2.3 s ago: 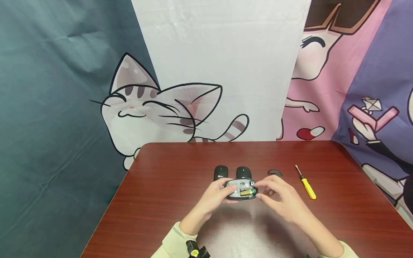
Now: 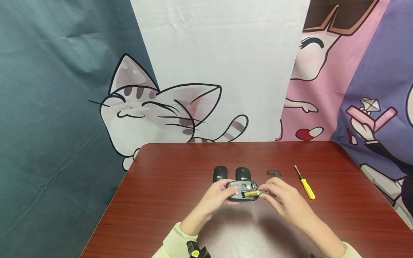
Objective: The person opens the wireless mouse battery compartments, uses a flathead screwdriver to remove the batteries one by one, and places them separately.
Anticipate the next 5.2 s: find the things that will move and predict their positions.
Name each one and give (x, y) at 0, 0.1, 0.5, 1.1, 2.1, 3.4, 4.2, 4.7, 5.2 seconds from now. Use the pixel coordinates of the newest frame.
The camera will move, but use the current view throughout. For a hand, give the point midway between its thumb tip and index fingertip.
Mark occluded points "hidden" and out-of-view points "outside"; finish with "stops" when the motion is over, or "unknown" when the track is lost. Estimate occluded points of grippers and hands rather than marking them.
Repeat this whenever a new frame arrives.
black wireless mouse: (243, 191) (243, 190) (242, 189) (243, 189) (255, 191) (274, 194) (280, 193) (283, 193) (285, 192)
gold and green battery: (252, 193) (254, 192) (256, 191) (269, 182) (284, 175) (291, 174) stops
left hand: (239, 187) (239, 187) (238, 187) (240, 187) (252, 189) (271, 192) (278, 191) stops
right hand: (260, 196) (261, 196) (264, 193) (276, 185) (291, 177) (298, 176) stops

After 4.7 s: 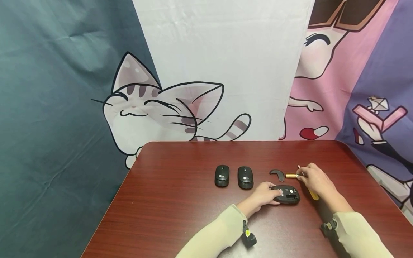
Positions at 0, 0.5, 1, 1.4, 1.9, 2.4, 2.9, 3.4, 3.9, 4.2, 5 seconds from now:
left hand: (282, 192) (281, 191) (279, 188) (273, 184) (257, 179) (243, 178) (241, 178) (242, 179) (242, 178) (243, 174) (242, 172)
right hand: (299, 178) (299, 178) (298, 176) (293, 174) (280, 170) (264, 172) (252, 178) (249, 180) (249, 179) (250, 175) (249, 174)

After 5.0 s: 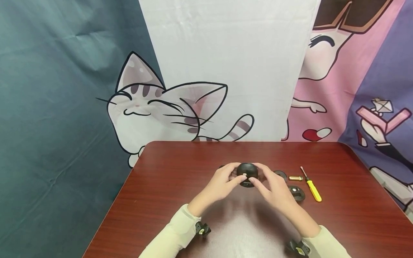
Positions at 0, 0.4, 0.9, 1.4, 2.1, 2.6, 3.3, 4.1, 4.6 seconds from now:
black wireless mouse: (247, 174) (247, 186) (247, 194) (246, 197) stops
black curved battery cover: (248, 168) (249, 175) (248, 183) (247, 185) (247, 186) (247, 184) stops
left hand: (245, 173) (245, 181) (245, 187) (243, 185) (241, 187) (244, 191) stops
right hand: (252, 174) (251, 182) (250, 188) (249, 190) (248, 192) (249, 190) (253, 183) stops

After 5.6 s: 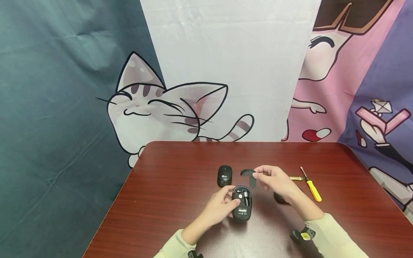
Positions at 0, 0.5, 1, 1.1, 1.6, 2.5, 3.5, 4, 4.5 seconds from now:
black wireless mouse: (241, 203) (242, 208) (242, 209) (242, 209) (242, 210) (242, 211) (238, 204) (236, 200) (234, 197)
left hand: (240, 196) (241, 201) (241, 202) (241, 202) (241, 203) (241, 204) (237, 196) (235, 192) (232, 188)
right hand: (253, 177) (250, 173) (250, 175) (250, 175) (249, 176) (248, 176) (266, 169) (282, 169) (300, 173)

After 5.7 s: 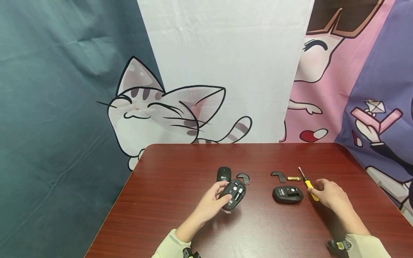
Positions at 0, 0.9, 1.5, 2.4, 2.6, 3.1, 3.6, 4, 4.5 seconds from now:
black wireless mouse: (232, 195) (234, 194) (234, 192) (235, 191) (235, 190) (237, 190) stops
yellow-handled flathead screwdriver: (308, 185) (309, 184) (316, 174) (321, 167) (321, 168) (320, 172) (310, 176) (297, 182) (288, 185)
right hand: (316, 187) (314, 193) (322, 180) (329, 170) (327, 170) (326, 171) (318, 175) (305, 181) (294, 184)

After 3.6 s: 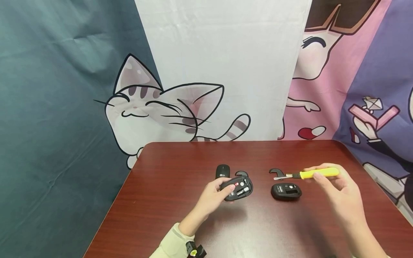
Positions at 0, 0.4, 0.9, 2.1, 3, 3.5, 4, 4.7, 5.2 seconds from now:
yellow-handled flathead screwdriver: (308, 174) (295, 180) (287, 183) (272, 190) (279, 185) (281, 183) (279, 182) (283, 182) (290, 177)
right hand: (316, 172) (303, 178) (292, 182) (275, 190) (284, 183) (288, 180) (287, 180) (288, 185) (293, 180)

